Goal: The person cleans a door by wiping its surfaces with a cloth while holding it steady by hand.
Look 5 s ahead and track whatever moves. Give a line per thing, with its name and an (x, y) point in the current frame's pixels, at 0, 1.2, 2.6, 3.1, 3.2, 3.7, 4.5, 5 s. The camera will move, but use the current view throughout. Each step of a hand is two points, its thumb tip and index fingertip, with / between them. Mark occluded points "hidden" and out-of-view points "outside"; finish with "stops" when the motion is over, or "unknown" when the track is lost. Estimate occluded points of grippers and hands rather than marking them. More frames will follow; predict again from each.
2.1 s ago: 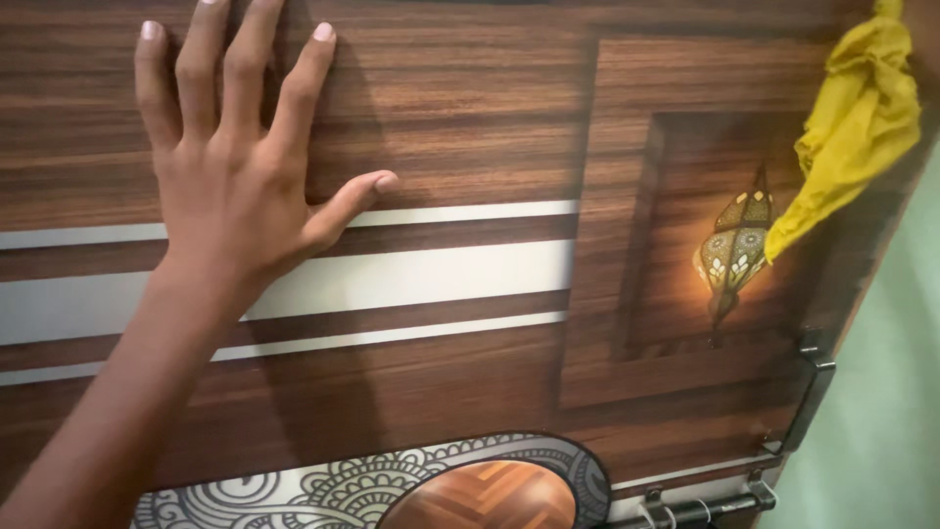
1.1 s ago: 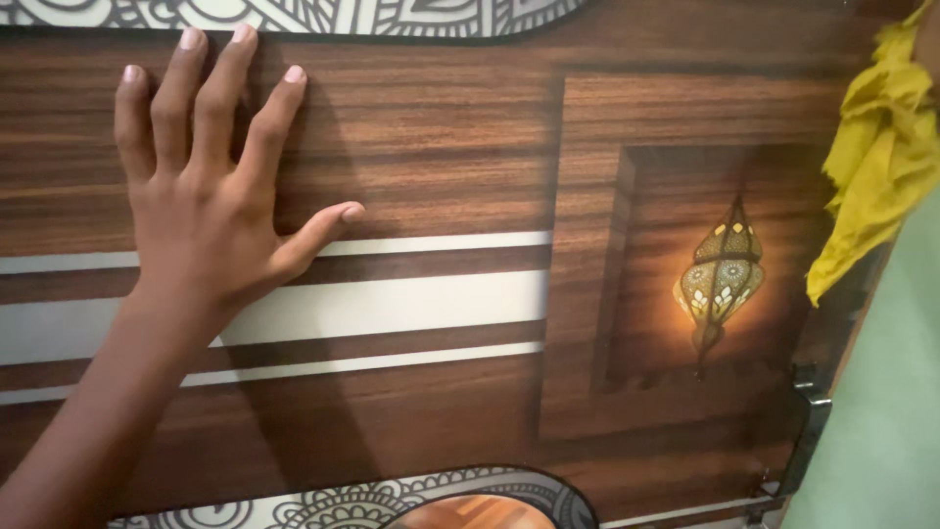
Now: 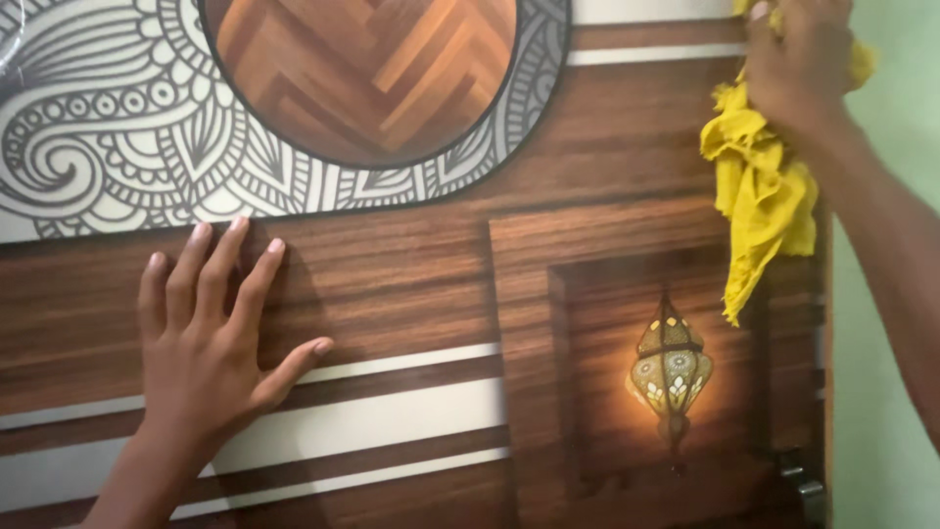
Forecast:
yellow cloth: (764, 162) (626, 423) (625, 453) (592, 452) (577, 453) (508, 485) (508, 501) (507, 497)
left hand: (327, 341)/(273, 248) outside outside stops
right hand: (767, 19)/(774, 14) (603, 340)/(616, 311) (643, 401)/(650, 382) (622, 395)/(651, 374) (596, 392)/(622, 371) (484, 419)/(488, 393) (470, 433)/(478, 406) (471, 434)/(480, 407)

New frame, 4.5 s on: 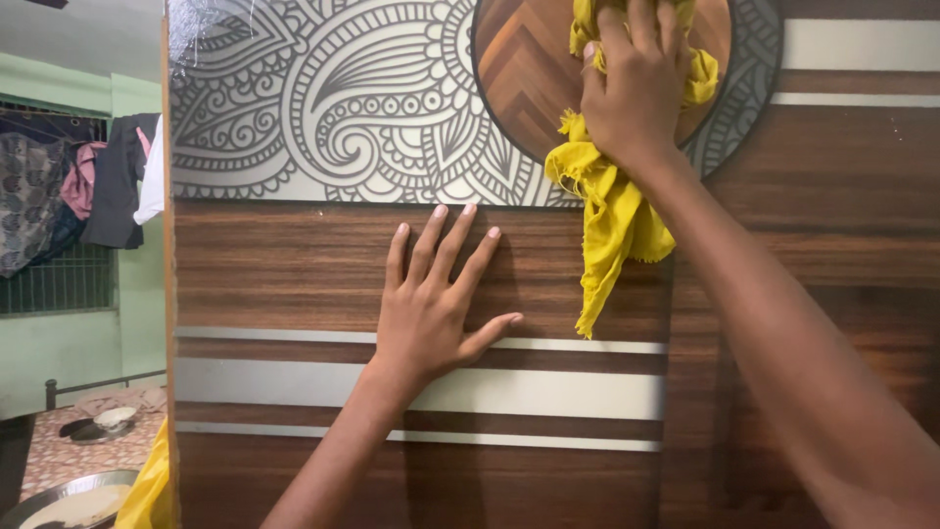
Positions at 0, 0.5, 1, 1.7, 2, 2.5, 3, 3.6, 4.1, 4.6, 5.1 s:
yellow cloth: (617, 173) (616, 172) (588, 170) (757, 175) (806, 189) (763, 207) (758, 231) (818, 232) (816, 237) (759, 222) (750, 218)
left hand: (518, 316)/(493, 230) (519, 318)/(494, 232) (522, 317)/(496, 229) (530, 322)/(500, 235) (529, 318)/(498, 231) (529, 317)/(501, 229) (537, 325)/(509, 239) (540, 318)/(514, 232) (535, 320)/(510, 236) (437, 272)/(396, 196) (223, 203)/(192, 227)
right hand: (589, 55)/(602, 7) (588, 63)/(602, 18) (562, 51)/(576, 4) (731, 67)/(736, 49) (847, 85)/(879, 40) (824, 92)/(869, 53) (735, 104)/(750, 115) (784, 125)/(791, 111) (783, 122)/(790, 109) (739, 97)/(744, 99) (736, 97)/(738, 108)

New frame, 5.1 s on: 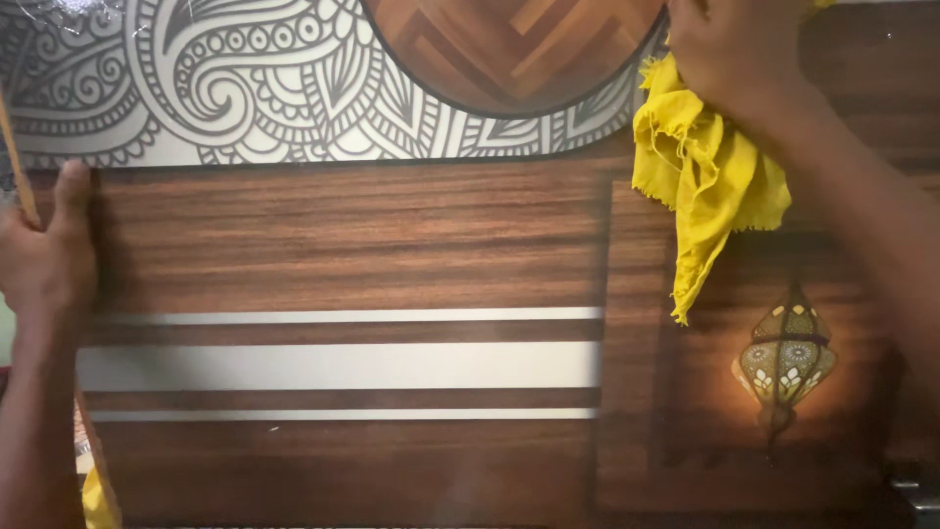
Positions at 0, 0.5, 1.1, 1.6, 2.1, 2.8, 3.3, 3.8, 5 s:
yellow cloth: (705, 159) (720, 137) (726, 87) outside outside outside outside outside outside
left hand: (82, 177)/(65, 206) (130, 172)/(117, 222) (157, 310)/(127, 341) unknown
right hand: (689, 6)/(693, 21) outside/(702, 5) (696, 70)/(706, 42) outside outside outside outside outside outside

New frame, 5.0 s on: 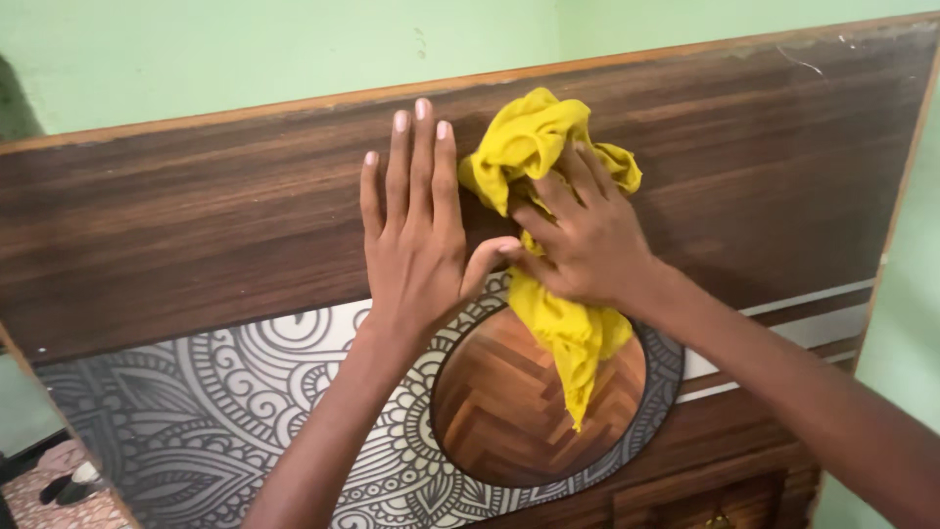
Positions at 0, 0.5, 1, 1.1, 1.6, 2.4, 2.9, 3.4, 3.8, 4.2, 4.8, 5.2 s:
yellow cloth: (555, 213) (689, 174) (755, 161) (771, 164) (838, 153) (715, 163) (838, 165) (850, 198) (831, 284) (850, 187) (734, 193) (762, 199)
left hand: (519, 234)/(439, 129) (635, 198)/(601, 101) (683, 181)/(671, 78) (678, 183)/(673, 83) (681, 182)/(674, 82) (681, 180)/(665, 68) (687, 181)/(661, 69) (689, 183)/(661, 71) (692, 188)/(663, 72) (694, 188)/(663, 70) (685, 210)/(664, 69) (695, 205)/(665, 69)
right hand: (509, 248)/(524, 200) (669, 133)/(678, 99) (760, 102)/(766, 82) (785, 96)/(789, 76) (891, 61)/(902, 22) (703, 110)/(714, 63) (894, 57)/(889, 32) (897, 132)/(903, 92) (872, 236)/(879, 196) (887, 112)/(893, 72) (796, 87)/(824, 35) (756, 130)/(762, 75)

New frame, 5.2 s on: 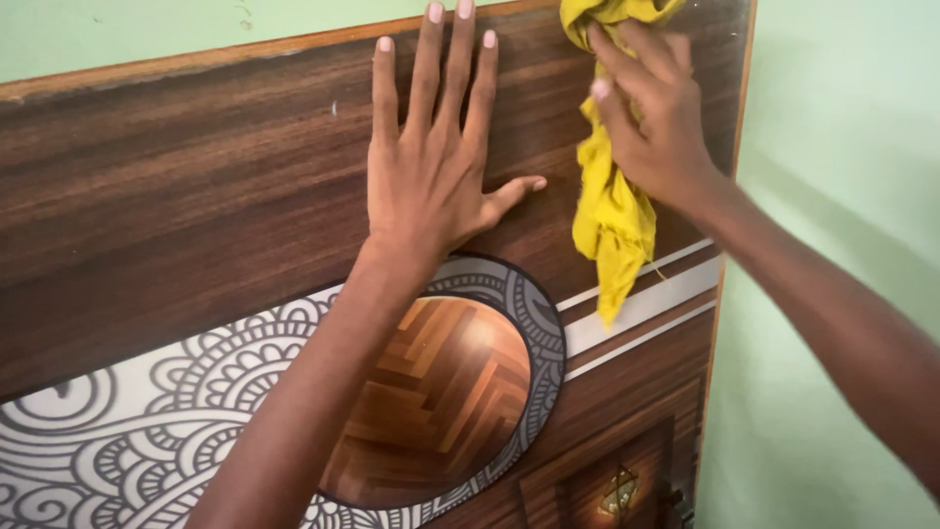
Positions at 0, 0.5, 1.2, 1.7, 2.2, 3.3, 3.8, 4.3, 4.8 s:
yellow cloth: (614, 169) (604, 149) (582, 185) (656, 223) (669, 291) (586, 333) (699, 298) (655, 354) (544, 378)
left hand: (547, 183)/(489, 30) (545, 182)/(490, 31) (546, 179)/(488, 36) (539, 180)/(478, 49) (536, 176)/(471, 61) (535, 181)/(474, 54) (547, 178)/(477, 55) (536, 174)/(472, 55) (532, 171)/(466, 88)
right hand: (600, 96)/(598, 36) (611, 165)/(632, 20) (550, 162)/(583, 118) (663, 195)/(669, 186) (685, 262)/(688, 245) (555, 363)/(573, 353) (682, 311)/(690, 295) (658, 353)/(667, 337) (471, 423)/(515, 382)

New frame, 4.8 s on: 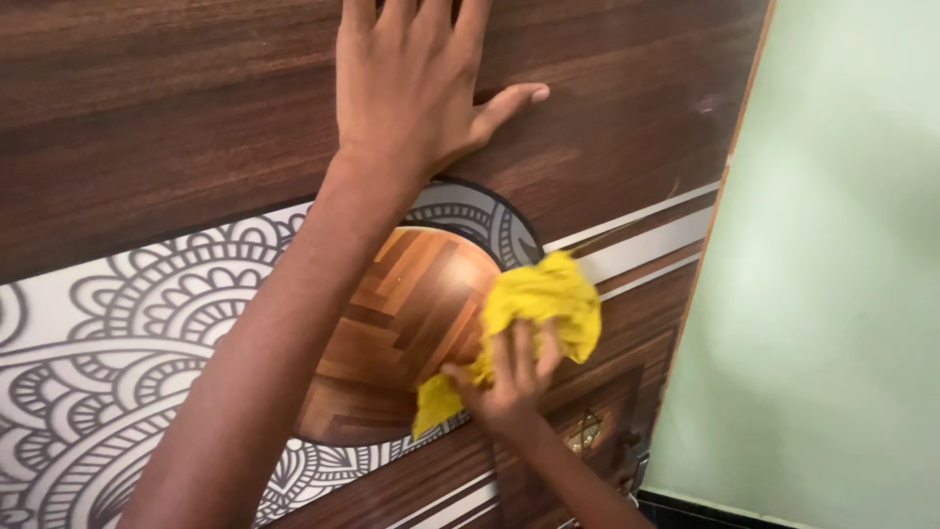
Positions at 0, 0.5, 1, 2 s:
yellow cloth: (526, 323) (523, 363) (662, 261) (357, 16)
left hand: (534, 87)/outside (534, 93)/outside (529, 87)/outside (176, 183)/(8, 53)
right hand: (448, 365)/(496, 326) (508, 396)/(517, 395) (637, 269)/(652, 243) (254, 36)/outside

